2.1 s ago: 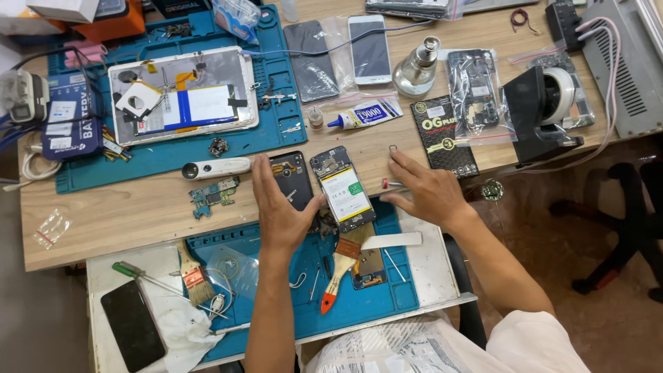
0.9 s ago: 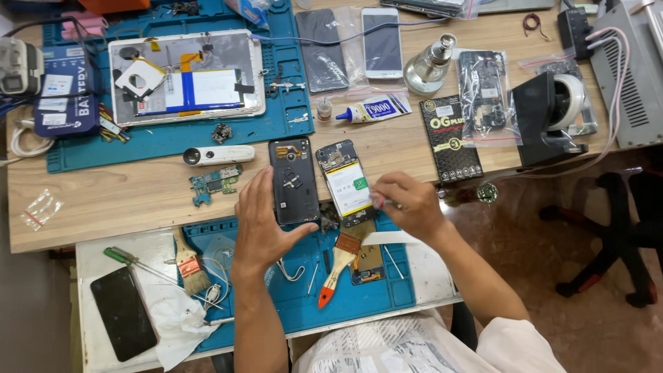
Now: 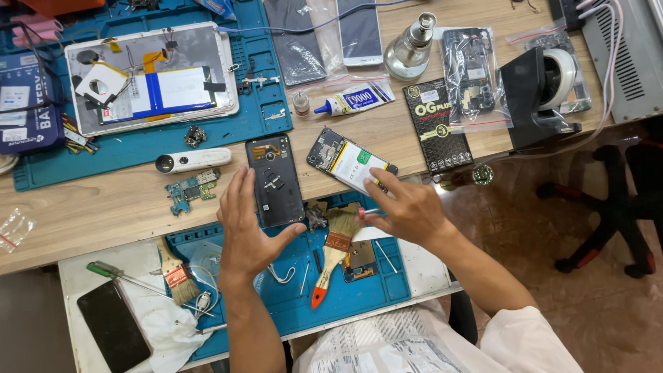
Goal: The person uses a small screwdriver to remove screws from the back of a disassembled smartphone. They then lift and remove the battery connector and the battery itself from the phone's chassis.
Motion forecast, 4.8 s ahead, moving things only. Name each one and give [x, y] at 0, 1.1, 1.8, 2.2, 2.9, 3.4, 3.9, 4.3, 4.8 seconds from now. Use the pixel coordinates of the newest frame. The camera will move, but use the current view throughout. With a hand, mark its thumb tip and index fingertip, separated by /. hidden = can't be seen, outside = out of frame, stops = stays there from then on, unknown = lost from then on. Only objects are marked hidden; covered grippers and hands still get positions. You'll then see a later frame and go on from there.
small screwdriver with pink cap: [371, 211] [383, 211] [402, 210] [408, 188] [383, 147] [371, 173] [367, 179] [365, 180] [339, 175]
left hand: [306, 225]/[253, 169] [348, 205]/[306, 172] [354, 221]/[318, 196] [320, 220]/[313, 226] [326, 212]/[321, 218] [346, 214]/[334, 191] [345, 214]/[332, 190] [345, 214]/[333, 190] [347, 217]/[338, 191]
right hand: [357, 214]/[366, 184] [378, 200]/[370, 188] [390, 192]/[383, 189] [399, 195]/[397, 179] [370, 162]/[371, 146] [368, 179]/[368, 159] [368, 181]/[366, 175] [366, 183]/[362, 177] [346, 178]/[352, 179]

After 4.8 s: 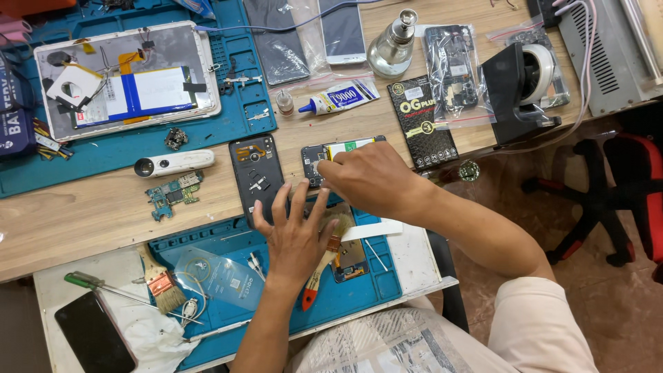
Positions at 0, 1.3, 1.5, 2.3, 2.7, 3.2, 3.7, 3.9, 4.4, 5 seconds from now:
small screwdriver with pink cap: [325, 174] [330, 168] [330, 168] [334, 168] [336, 169] [337, 171] [345, 162] [348, 160] [341, 162] [341, 167]
left hand: [335, 217]/[325, 191] [352, 217]/[333, 185] [352, 216]/[332, 184] [349, 216]/[331, 184] [346, 216]/[330, 186] [342, 216]/[323, 185] [340, 218]/[322, 188] [340, 218]/[323, 189] [302, 192]/[307, 180] [307, 196]/[308, 191]
right hand: [333, 178]/[338, 178] [350, 177]/[331, 166] [349, 172]/[328, 165] [347, 185]/[327, 160] [344, 174]/[332, 162] [350, 175]/[334, 162] [347, 171]/[342, 156] [348, 173]/[345, 153] [346, 174]/[340, 157] [347, 173]/[335, 155]

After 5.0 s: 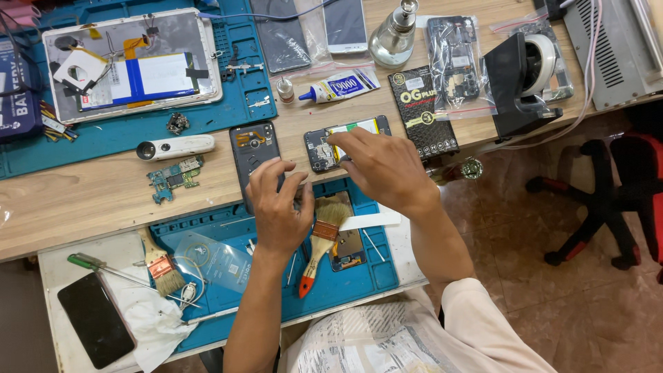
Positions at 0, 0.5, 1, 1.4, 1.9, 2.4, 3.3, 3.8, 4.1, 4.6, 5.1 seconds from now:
small screwdriver with pink cap: [340, 153] [346, 151] [348, 153] [349, 153] [333, 170] [337, 159] [324, 155] stops
left hand: [306, 183]/[307, 178] [307, 183]/[307, 177] [312, 183]/[310, 175] [314, 184]/[308, 173] [304, 178]/[300, 182] [271, 173]/[267, 174] [326, 191]/[316, 170] stops
right hand: [346, 160]/[333, 141] [348, 161]/[341, 143] [347, 158]/[345, 149] [347, 158]/[344, 147] [326, 172]/[321, 160] [335, 164]/[334, 153] [324, 169]/[321, 149] [331, 164]/[329, 153] [334, 167]/[327, 153] [333, 166]/[331, 150] [333, 164]/[323, 145]

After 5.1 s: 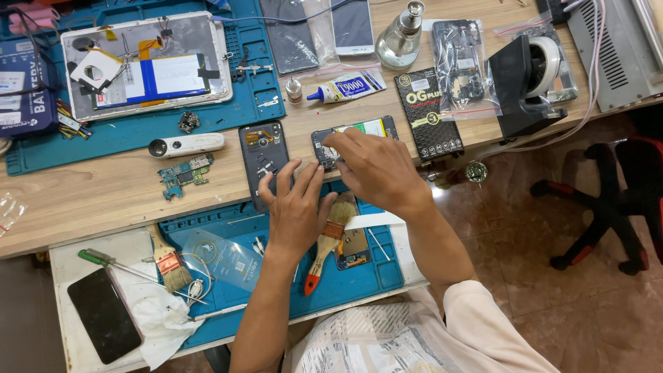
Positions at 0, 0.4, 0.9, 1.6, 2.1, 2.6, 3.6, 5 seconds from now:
small screwdriver with pink cap: [335, 153] [340, 148] [340, 149] [339, 146] [337, 151] [331, 172] [321, 162] [320, 155]
left hand: [332, 191]/[321, 169] [332, 190]/[321, 168] [333, 190]/[321, 168] [331, 188]/[321, 172] [322, 184]/[315, 173] [317, 180]/[311, 173] [256, 173]/[255, 177] [328, 191]/[318, 171]
right hand: [340, 162]/[331, 143] [338, 155]/[338, 139] [338, 157]/[340, 142] [340, 153]/[337, 138] [337, 159]/[333, 141] [331, 174]/[322, 158] [327, 166]/[315, 154] [324, 163]/[316, 146]

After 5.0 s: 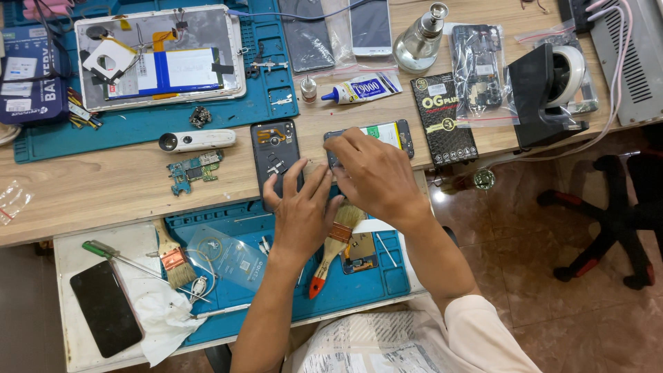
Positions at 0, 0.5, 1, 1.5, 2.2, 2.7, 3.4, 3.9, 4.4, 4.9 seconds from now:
small screwdriver with pink cap: [334, 157] [335, 154] [342, 154] [343, 153] [345, 155] [345, 154] [351, 147] [348, 147] [336, 149] [342, 150]
left hand: [339, 194]/[330, 173] [341, 196]/[332, 176] [341, 195]/[332, 176] [341, 196]/[331, 176] [323, 184]/[316, 172] [324, 185]/[316, 172] [282, 169]/[283, 168] [277, 171]/[271, 175] [340, 194]/[327, 171] [343, 197]/[331, 171]
right hand: [337, 166]/[330, 148] [334, 163]/[330, 140] [333, 162]/[335, 143] [343, 160]/[340, 145] [342, 163]/[337, 147] [341, 161]/[335, 144] [344, 151]/[339, 134] [341, 153]/[336, 135] [340, 155]/[329, 139] [339, 148]/[343, 146]

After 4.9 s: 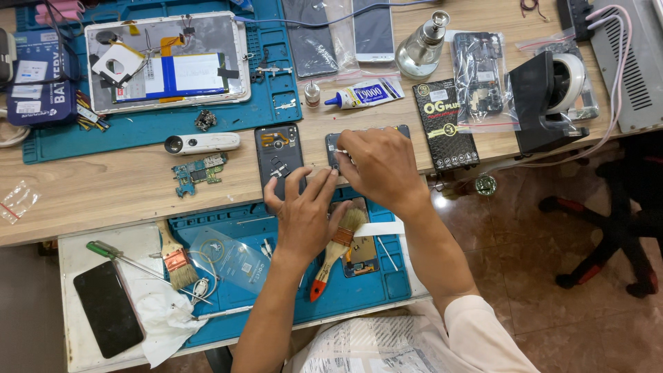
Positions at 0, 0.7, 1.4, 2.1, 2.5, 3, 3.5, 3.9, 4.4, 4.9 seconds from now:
left hand: [345, 200]/[334, 174] [353, 201]/[337, 171] [352, 203]/[337, 175] [354, 202]/[339, 175] [353, 204]/[338, 175] [352, 202]/[337, 175] [334, 189]/[319, 171] stops
right hand: [342, 152]/[345, 150] [340, 158]/[335, 133] [347, 157]/[334, 136] [343, 159]/[335, 140] [348, 154]/[344, 139] [349, 157]/[343, 139] [350, 158]/[347, 141] stops

